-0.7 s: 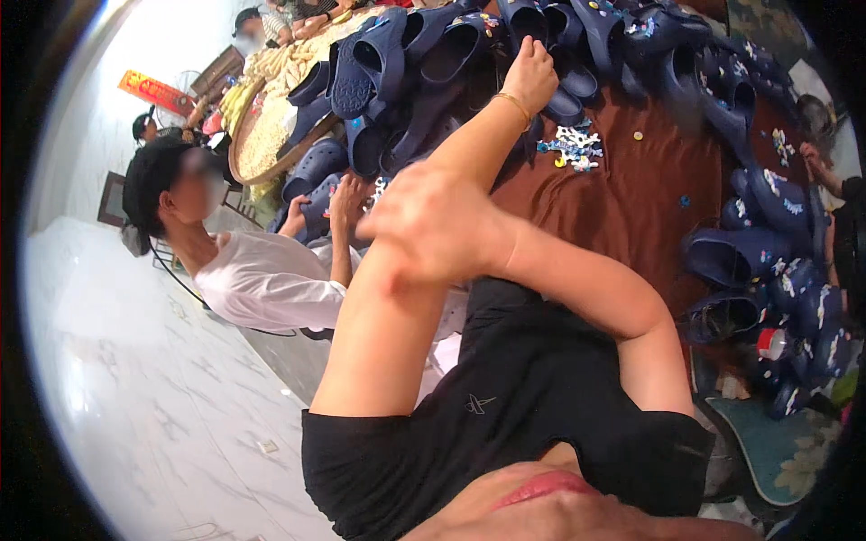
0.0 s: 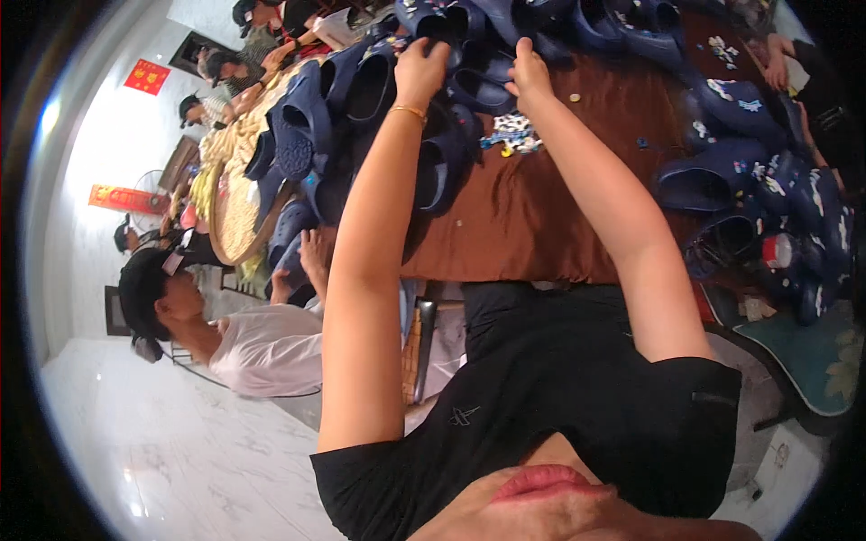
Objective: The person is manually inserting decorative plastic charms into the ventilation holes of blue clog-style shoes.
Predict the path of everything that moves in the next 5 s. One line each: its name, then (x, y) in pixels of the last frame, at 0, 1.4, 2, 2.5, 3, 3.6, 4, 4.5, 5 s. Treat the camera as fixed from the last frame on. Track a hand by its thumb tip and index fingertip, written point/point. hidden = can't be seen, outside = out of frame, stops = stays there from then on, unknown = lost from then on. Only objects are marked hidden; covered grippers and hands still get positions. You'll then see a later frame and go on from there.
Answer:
navy clog decorated with charms: (737, 108) (737, 108) (737, 108) (737, 108) (729, 109) (472, 140) (481, 228) (472, 222) (488, 209)
left hand: (453, 45)/(445, 41) (560, 61)/(557, 41) (647, 388)/(719, 324) (466, 184)/(465, 176) (473, 255)/(469, 242) (511, 219)/(502, 198) (500, 225)/(473, 214) (503, 218)/(486, 191) (523, 230)/(522, 220)
right hand: (524, 38)/(520, 47) (520, 62)/(519, 50) (556, 56)/(558, 49) (669, 73)/(672, 72) (758, 108)/(774, 102) (591, 103)/(606, 107) (555, 197)/(556, 180) (548, 233)/(547, 220) (563, 156)/(558, 137)

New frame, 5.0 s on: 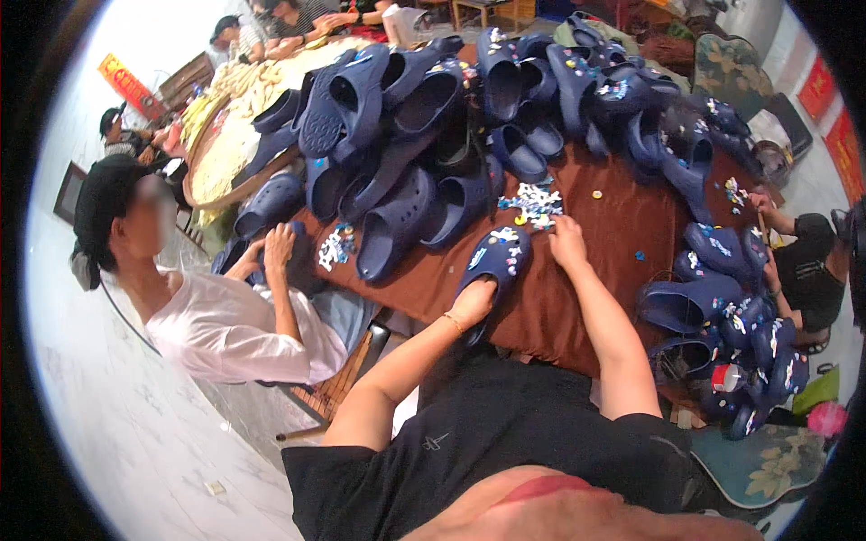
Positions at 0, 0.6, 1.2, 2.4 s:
small white and blue charm: hidden (549, 227) (538, 247) (531, 232)
left hand: (496, 296)/(496, 287) (517, 254)/(516, 247) (494, 279)/(491, 279) (509, 269)/(506, 270)
right hand: (553, 238)/(555, 219) (554, 236)/(558, 222) (546, 243)/(548, 241) (534, 238)/(542, 231)

